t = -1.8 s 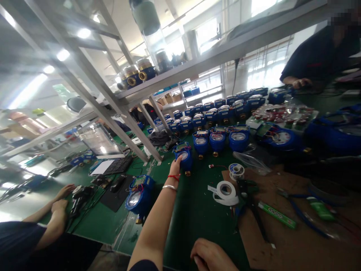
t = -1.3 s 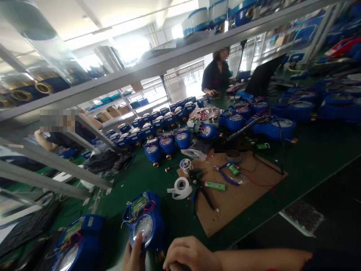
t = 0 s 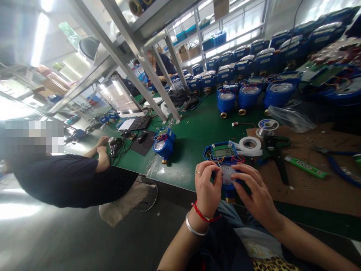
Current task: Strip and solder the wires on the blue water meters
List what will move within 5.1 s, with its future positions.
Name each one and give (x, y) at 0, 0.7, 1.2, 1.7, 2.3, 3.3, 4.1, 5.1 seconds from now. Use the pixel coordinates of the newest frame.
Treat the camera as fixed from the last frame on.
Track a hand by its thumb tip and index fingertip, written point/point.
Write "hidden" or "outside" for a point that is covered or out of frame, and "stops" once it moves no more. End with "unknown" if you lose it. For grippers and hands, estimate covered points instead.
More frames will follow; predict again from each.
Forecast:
left hand: (218, 171)/(221, 172) (211, 161)/(215, 157) (211, 163)/(214, 159) (206, 159)/(211, 158) (204, 164)/(205, 160) (229, 163)/(231, 162) (227, 165)/(224, 152) (223, 160)/(226, 156)
right hand: (236, 184)/(232, 178) (237, 184)/(232, 178) (237, 184)/(232, 178) (238, 185)/(233, 178) (237, 185)/(233, 178) (238, 182)/(233, 175) (231, 160)/(230, 161) (294, 163)/(285, 151)

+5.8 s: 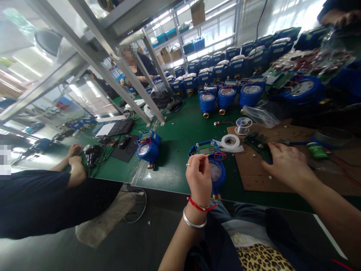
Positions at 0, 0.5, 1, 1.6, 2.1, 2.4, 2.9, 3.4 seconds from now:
green and black wire stripper: (261, 148) (272, 149) (237, 150) (212, 161) (211, 160) (231, 148) (233, 165) (232, 165)
right hand: (264, 157)/(270, 144) (272, 153)/(272, 145) (237, 182)/(224, 162) (226, 175)/(214, 158) (220, 171)/(215, 161) (234, 167)/(222, 160) (245, 179)/(232, 182) (244, 181)/(231, 182)

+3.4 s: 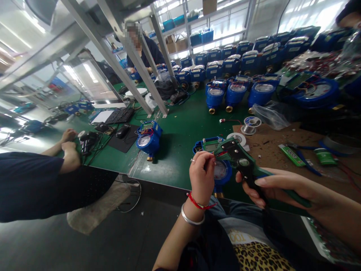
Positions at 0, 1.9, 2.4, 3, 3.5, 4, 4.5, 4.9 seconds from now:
green and black wire stripper: (245, 164) (263, 157) (260, 161) (256, 166) (242, 167) stops
left hand: (213, 158)/(216, 159) (210, 156)/(211, 158) (203, 154)/(204, 155) (212, 157)/(213, 157) stops
right hand: (257, 182)/(241, 182) (266, 182)/(245, 167) unknown

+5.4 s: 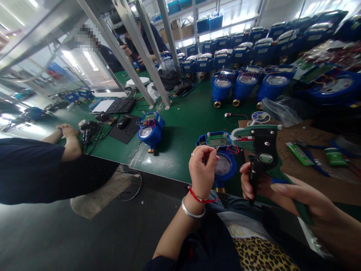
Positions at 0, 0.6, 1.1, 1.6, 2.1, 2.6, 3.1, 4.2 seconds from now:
green and black wire stripper: (265, 157) (247, 161) (246, 162) (248, 158) (263, 156) (269, 152) (286, 150) (276, 154)
left hand: (215, 151)/(216, 153) (216, 151)/(218, 152) (216, 152)/(218, 152) (216, 152)/(218, 152) (217, 150)/(217, 151) (215, 147)/(215, 150) (207, 150)/(209, 152) (198, 141)/(199, 142)
right hand: (273, 184)/(246, 169) (260, 183)/(233, 176) (255, 182)/(235, 180) (252, 183)/(240, 182) (268, 184)/(243, 171) (267, 178)/(248, 163) (275, 173)/(261, 159) (273, 166)/(285, 154)

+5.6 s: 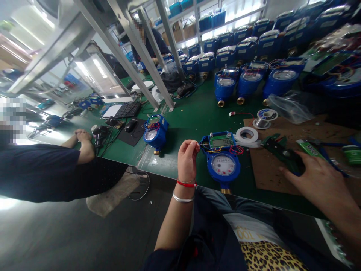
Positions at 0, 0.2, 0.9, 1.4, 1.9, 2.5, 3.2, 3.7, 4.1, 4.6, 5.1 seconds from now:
blue water meter with open circuit board: (222, 159) (222, 159) (226, 164) (239, 167) (235, 161) (231, 148) (226, 147) stops
left hand: (195, 142)/(196, 146) (190, 145)/(193, 147) (210, 158)/(201, 147) (218, 166)/(203, 156) (217, 170)/(203, 158) (216, 161)/(198, 152) (205, 168)/(200, 159) (222, 184)/(224, 180) (219, 185)/(218, 185) (207, 156)/(208, 151) (201, 151)/(202, 153)
right hand: (282, 166)/(296, 154) (281, 166)/(297, 154) (286, 168)/(296, 154) (289, 185)/(289, 170) (243, 179)/(246, 158) (257, 163)/(253, 143) (278, 135)/(287, 140) (244, 183)/(249, 186) (220, 186)/(226, 188) (224, 176)/(222, 178) (211, 164)/(204, 161)

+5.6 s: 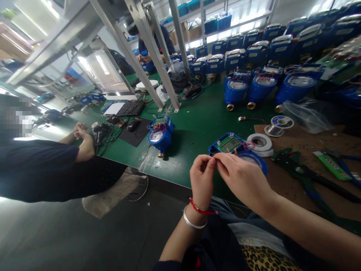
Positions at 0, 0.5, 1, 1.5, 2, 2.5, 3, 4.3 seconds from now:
left hand: (214, 159)/(216, 163) (201, 154)/(202, 155) (205, 154)/(204, 156) (205, 152)/(205, 154) (212, 154)/(208, 151) (221, 162)/(211, 148) (217, 158)/(219, 160) (223, 153)/(224, 152)
right hand: (219, 163)/(215, 160) (219, 164)/(216, 163) (221, 164)/(216, 160) (221, 164)/(215, 161) (222, 163)/(217, 159) (226, 162)/(221, 159) (223, 162)/(218, 160) (225, 146)/(224, 148)

